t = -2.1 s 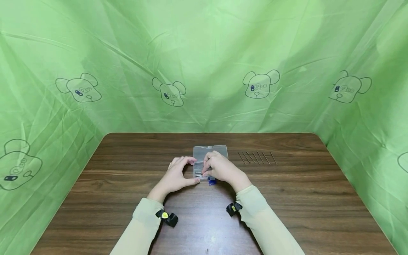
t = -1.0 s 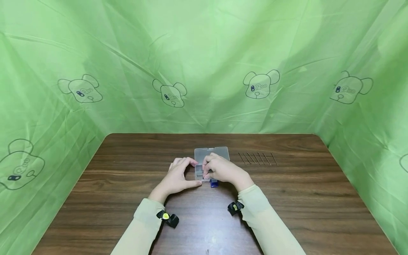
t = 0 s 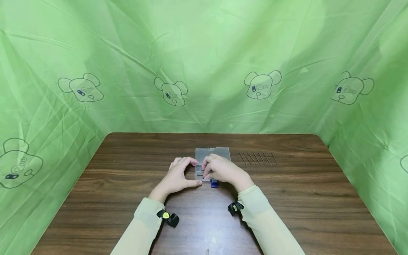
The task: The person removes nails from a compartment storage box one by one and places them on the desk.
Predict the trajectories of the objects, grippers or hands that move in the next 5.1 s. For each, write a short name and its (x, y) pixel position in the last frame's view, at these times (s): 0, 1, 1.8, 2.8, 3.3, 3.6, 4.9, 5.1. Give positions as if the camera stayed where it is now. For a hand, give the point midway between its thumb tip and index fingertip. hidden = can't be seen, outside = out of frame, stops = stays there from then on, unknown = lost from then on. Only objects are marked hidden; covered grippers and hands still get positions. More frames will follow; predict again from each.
thin metal nail: hidden (212, 156) (274, 140) (282, 158) stops
right hand: (204, 180) (210, 158) (275, 142) (284, 157) (283, 159) (283, 159) (221, 162) (208, 165)

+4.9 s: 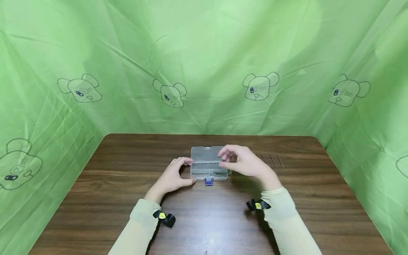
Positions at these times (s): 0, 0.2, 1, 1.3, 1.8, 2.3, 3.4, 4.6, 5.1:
thin metal nail: hidden hidden hidden hidden hidden hidden (198, 175) (200, 160) (212, 151)
right hand: (219, 163) (206, 166) (194, 177) (194, 177) (194, 178) (195, 177) (196, 176) (198, 162) (212, 154)

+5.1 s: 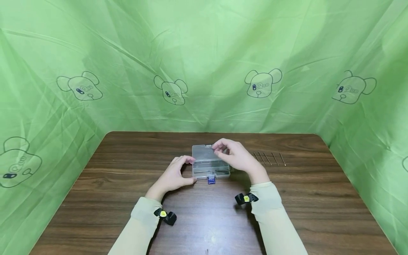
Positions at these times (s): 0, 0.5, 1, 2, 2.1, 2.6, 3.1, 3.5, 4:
thin metal nail: (214, 149) (245, 150) (251, 166) (249, 173) (249, 173) (248, 174) hidden hidden hidden
right hand: (214, 152) (245, 152) (251, 167) (248, 175) (248, 176) (247, 175) (245, 173) (233, 167) (209, 163)

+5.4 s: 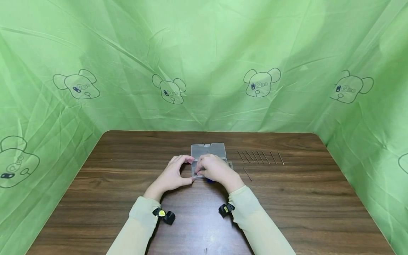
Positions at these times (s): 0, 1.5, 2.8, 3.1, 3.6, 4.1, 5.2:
thin metal nail: hidden hidden (203, 158) (214, 153) (240, 157) (251, 165) (252, 171)
right hand: (196, 174) (195, 174) (203, 159) (214, 156) (241, 158) (251, 165) (251, 169)

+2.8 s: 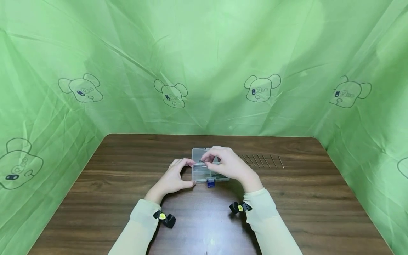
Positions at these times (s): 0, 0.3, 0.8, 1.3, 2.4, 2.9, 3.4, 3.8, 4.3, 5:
thin metal nail: (203, 161) (215, 156) (240, 160) (251, 169) (252, 175) (254, 178) stops
right hand: (203, 163) (214, 159) (241, 161) (251, 169) (251, 173) (235, 164) (211, 165) (199, 172) (193, 178) (196, 180)

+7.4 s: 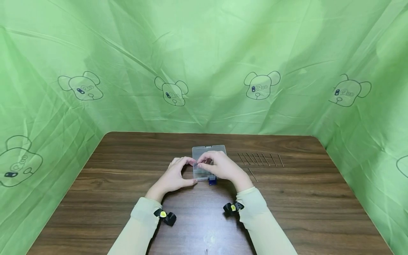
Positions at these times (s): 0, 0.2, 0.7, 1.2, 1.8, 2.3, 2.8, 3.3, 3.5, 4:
thin metal nail: (200, 164) (202, 163) (218, 156) (247, 163) (257, 170) (258, 174) (258, 175) (259, 177) (259, 178) hidden
right hand: (197, 166) (199, 164) (217, 158) (247, 165) (257, 170) (257, 173) (256, 173) (258, 174) (257, 173) (240, 169)

